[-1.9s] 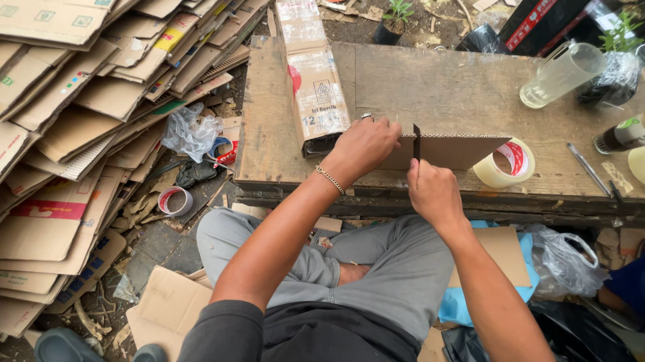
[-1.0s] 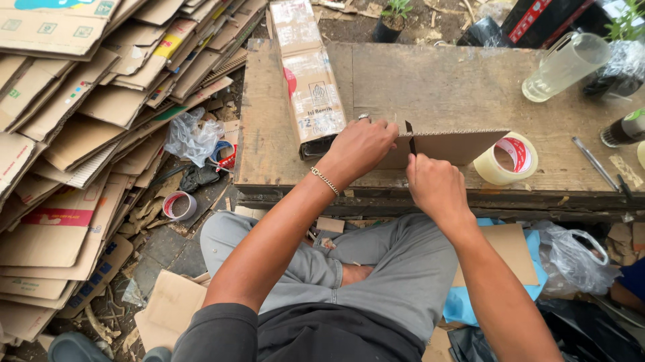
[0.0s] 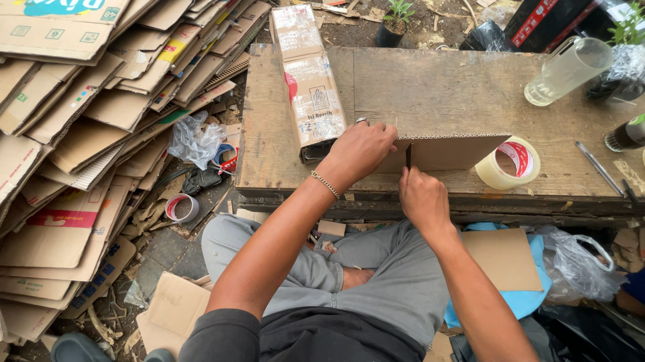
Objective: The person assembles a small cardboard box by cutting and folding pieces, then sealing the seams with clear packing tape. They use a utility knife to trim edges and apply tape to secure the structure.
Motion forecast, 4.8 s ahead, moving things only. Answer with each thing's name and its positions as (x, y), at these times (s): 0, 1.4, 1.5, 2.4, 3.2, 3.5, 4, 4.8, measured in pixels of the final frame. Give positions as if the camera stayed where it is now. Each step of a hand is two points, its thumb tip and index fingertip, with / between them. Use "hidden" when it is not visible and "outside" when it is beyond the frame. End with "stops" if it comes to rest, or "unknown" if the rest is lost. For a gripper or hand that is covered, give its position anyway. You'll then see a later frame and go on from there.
utility knife blade: (408, 157) (402, 161) (402, 160) (399, 161) (399, 160) (400, 159) (399, 166) (398, 172)
left hand: (394, 148)/(382, 139) (410, 147)/(404, 139) (409, 144)/(406, 139) (410, 144)/(406, 142) (410, 145)/(405, 138) (410, 151)/(401, 137) stops
right hand: (402, 170)/(410, 182) (399, 173)/(408, 184) (402, 172)/(411, 183) (395, 171)/(402, 181) (399, 168)/(404, 177) (399, 160)/(405, 172) (396, 177)/(403, 190) (394, 184)/(401, 196)

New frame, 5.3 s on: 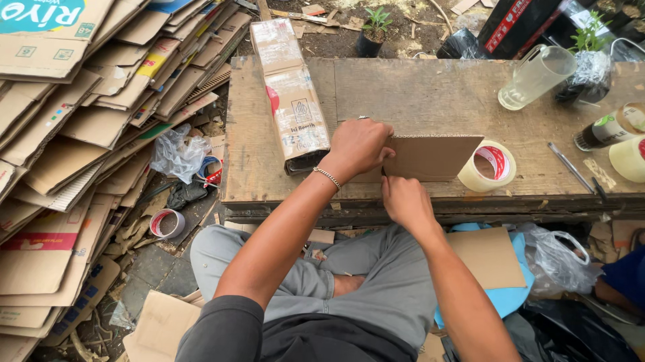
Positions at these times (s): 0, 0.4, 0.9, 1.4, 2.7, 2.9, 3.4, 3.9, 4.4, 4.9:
utility knife blade: (383, 172) (382, 177) (381, 183) (375, 169) (375, 191) (375, 194) (442, 249) (429, 229) (428, 226) (426, 222)
plain brown cardboard piece: (418, 157) (418, 153) (417, 151) (413, 147) (415, 169) (413, 167) (373, 205) (294, 268) (308, 289) (321, 240)
left hand: (391, 155)/(379, 142) (388, 157)/(379, 140) (388, 153)/(377, 136) (386, 151)/(377, 134) (387, 164)/(379, 146) (387, 165)/(378, 148) (370, 200)/(363, 175) (308, 256)/(298, 231) (340, 280)/(332, 250) (314, 196)/(312, 193)
right hand: (384, 178)/(389, 186) (379, 171)/(386, 181) (382, 195)/(388, 205) (375, 170)/(382, 176) (373, 190)/(380, 196) (375, 206)/(381, 215) (452, 264)/(463, 284) (434, 240)/(440, 263) (345, 253)/(328, 257) (371, 238)/(345, 239)

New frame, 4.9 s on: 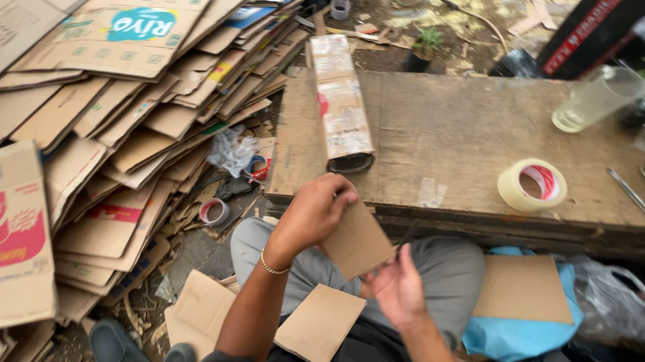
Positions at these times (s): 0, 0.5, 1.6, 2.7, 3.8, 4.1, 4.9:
utility knife blade: (461, 236) (460, 230) (456, 251) (404, 158) (407, 160) (422, 166) (452, 158)
plain brown cardboard piece: (355, 239) (398, 241) (433, 189) (358, 176) (358, 177) (369, 185) (434, 175)
left hand: (352, 198)/(349, 196) (374, 236)/(369, 208) (406, 190)/(419, 163) (326, 188)/(321, 175) (327, 184)/(322, 177) (343, 190)/(330, 170) (417, 178)/(418, 171)
right hand: (404, 246)/(378, 245) (445, 247)/(425, 245) (446, 263)/(436, 277) (388, 171)/(384, 179) (389, 171)/(384, 179) (403, 177)/(397, 186) (442, 177)/(446, 187)

